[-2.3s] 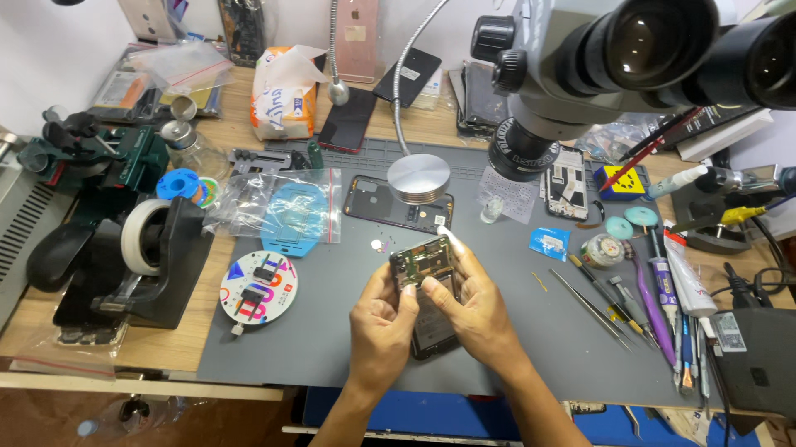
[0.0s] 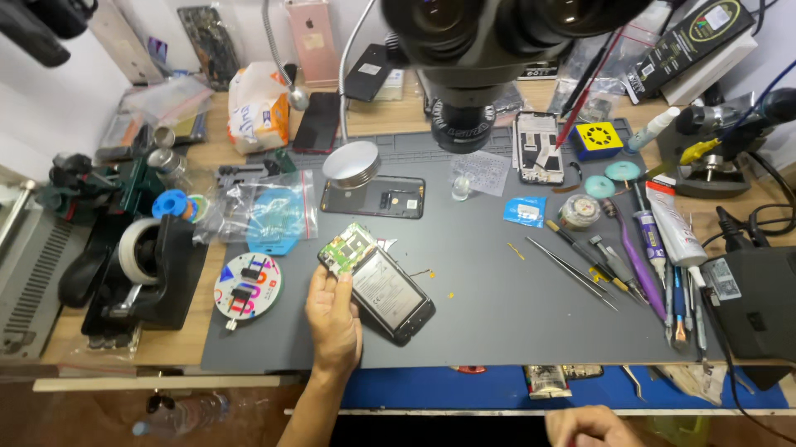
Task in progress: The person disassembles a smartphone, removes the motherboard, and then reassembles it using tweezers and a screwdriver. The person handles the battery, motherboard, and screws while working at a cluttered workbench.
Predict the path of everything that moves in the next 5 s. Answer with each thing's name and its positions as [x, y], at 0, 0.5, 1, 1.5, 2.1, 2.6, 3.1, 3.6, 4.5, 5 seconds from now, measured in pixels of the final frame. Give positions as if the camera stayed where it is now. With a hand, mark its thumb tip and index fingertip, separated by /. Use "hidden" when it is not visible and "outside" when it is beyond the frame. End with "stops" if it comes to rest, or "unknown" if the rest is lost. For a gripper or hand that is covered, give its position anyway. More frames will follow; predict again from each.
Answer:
opened smartphone with green motherboard and battery: [377, 283] [403, 292] [492, 271] [482, 300] [445, 314] [419, 315] [411, 308] stops
black motherboard cover with white label: [404, 201] [404, 201] [404, 201] [404, 201] [404, 201] [404, 201] [402, 200] [388, 211] [374, 210] [364, 241]
small dark metal strip: hidden hidden hidden hidden hidden hidden hidden hidden [388, 220] [448, 235]
left hand: [344, 274]/[340, 252] [376, 287]/[373, 262] [418, 298]/[414, 276] [399, 196]/[396, 193] [384, 199]/[387, 197] [395, 200]/[397, 185] [375, 194]/[380, 176] [388, 204]/[382, 179] [387, 196]/[382, 186] [376, 196]/[363, 179]
right hand: [576, 437]/outside [403, 344]/[433, 269] [489, 315]/[518, 253] [487, 342]/[504, 274] [466, 357]/[459, 286] [439, 353]/[434, 291] [422, 275]/[419, 238] [407, 205]/[402, 197] [389, 212]/[391, 211] [433, 239]/[433, 230]

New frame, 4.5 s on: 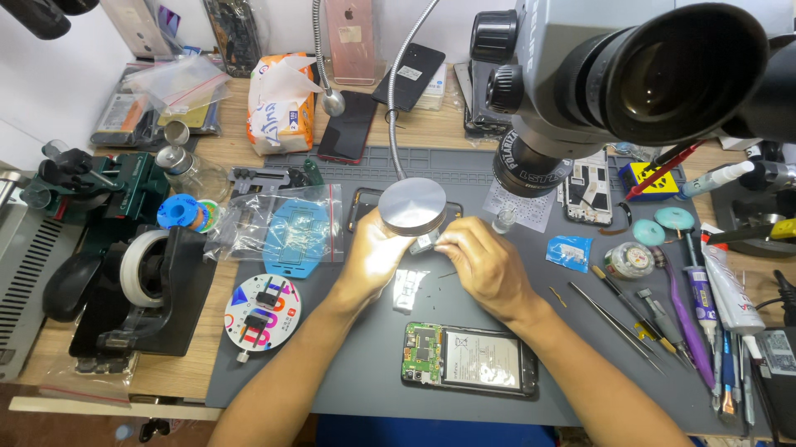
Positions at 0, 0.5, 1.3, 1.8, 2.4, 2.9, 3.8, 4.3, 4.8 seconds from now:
opened smartphone with green motherboard and battery: [469, 360] [469, 360] [464, 363] [466, 359] [461, 363] [448, 326] [437, 326] [437, 332] [431, 329]
black motherboard cover with white label: [420, 238] [407, 274] [385, 333] [356, 320] [350, 333] stops
small dark metal strip: [425, 245] [492, 265] stops
long steel tweezers: [609, 317] [609, 317] [609, 317] [609, 317] [609, 317] [609, 317] [605, 316] [556, 283] [522, 277]
left hand: [434, 222]/[425, 208] [418, 219]/[398, 195] [385, 348]/[376, 301] [359, 325]/[351, 289] [405, 354]/[406, 319] [435, 315]/[439, 281] [432, 292]/[438, 275] [431, 287]/[426, 283] [436, 288]/[442, 279]
right hand: [439, 242]/[440, 241] [485, 274]/[484, 263] [467, 339]/[461, 326] [485, 389]/[486, 323] [482, 410]/[485, 344] [445, 368]/[470, 308] [621, 337]/[627, 328] [541, 293]/[533, 287] [494, 287]/[499, 279]

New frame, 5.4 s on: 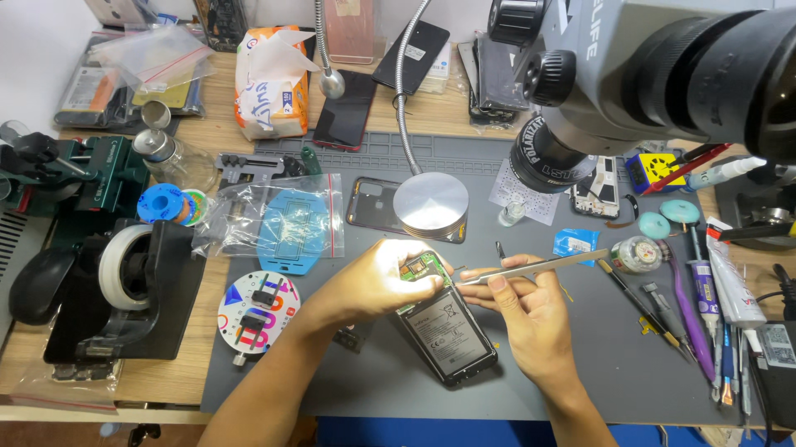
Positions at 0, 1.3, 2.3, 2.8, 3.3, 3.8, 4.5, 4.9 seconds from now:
long steel tweezers: [535, 267] [532, 274] [535, 310] [509, 351] stops
left hand: [437, 282]/[450, 280] [430, 289]/[418, 291] [430, 294]/[422, 292] [430, 292]/[425, 291] [429, 289]/[418, 289] [432, 290]/[429, 290] stops
right hand: [498, 278]/[505, 267] [491, 282]/[503, 276] [483, 306]/[507, 298] [466, 324]/[467, 309] stops

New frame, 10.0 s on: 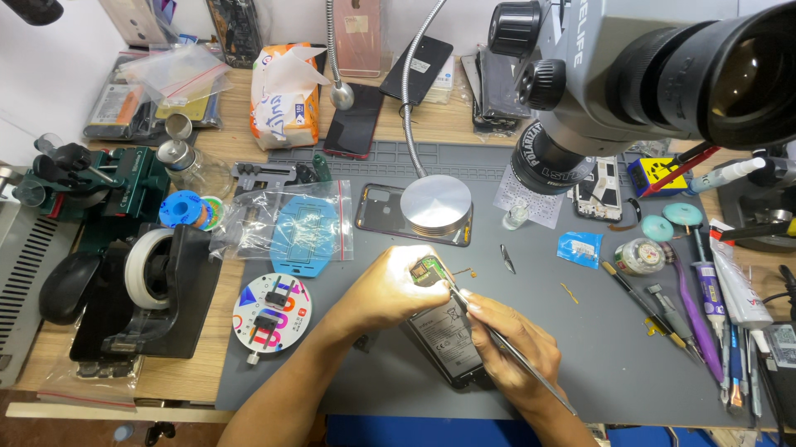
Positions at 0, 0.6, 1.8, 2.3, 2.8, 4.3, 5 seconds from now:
opened smartphone with green motherboard and battery: [445, 323] [445, 324] [446, 325] [445, 325] [444, 325] [447, 324] [464, 312]
long steel tweezers: [511, 350] [511, 353] [512, 351] [510, 353] [503, 360] [514, 347] [572, 347]
right hand: [473, 322]/[472, 309] [474, 321]/[472, 309] [474, 323]/[474, 311] [473, 324]/[473, 311] [473, 332]/[467, 315] [474, 319]/[475, 308] [542, 305]/[514, 302]

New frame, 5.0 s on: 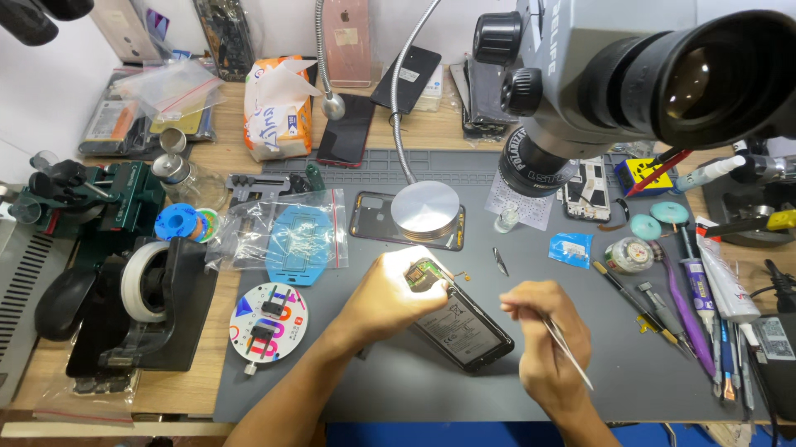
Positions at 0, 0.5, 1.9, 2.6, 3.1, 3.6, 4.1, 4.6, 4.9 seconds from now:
long steel tweezers: [562, 345] [495, 276] [506, 241] [511, 242] [515, 278] [514, 276] [611, 282] [529, 307] [530, 305]
left hand: [440, 294]/[447, 287] [451, 290]/[423, 292] [455, 289]/[461, 268] [435, 266]/[450, 274] [448, 278]/[447, 274] [450, 275]/[433, 277] [453, 280]/[447, 286] stops
right hand: [531, 305]/[505, 303] [461, 291]/[467, 290] [467, 276]/[467, 272] [468, 283]/[473, 276] [476, 287]/[467, 281] [521, 291]/[505, 269] [589, 307]/[567, 287] [490, 305]/[491, 295] [488, 303]/[489, 292]

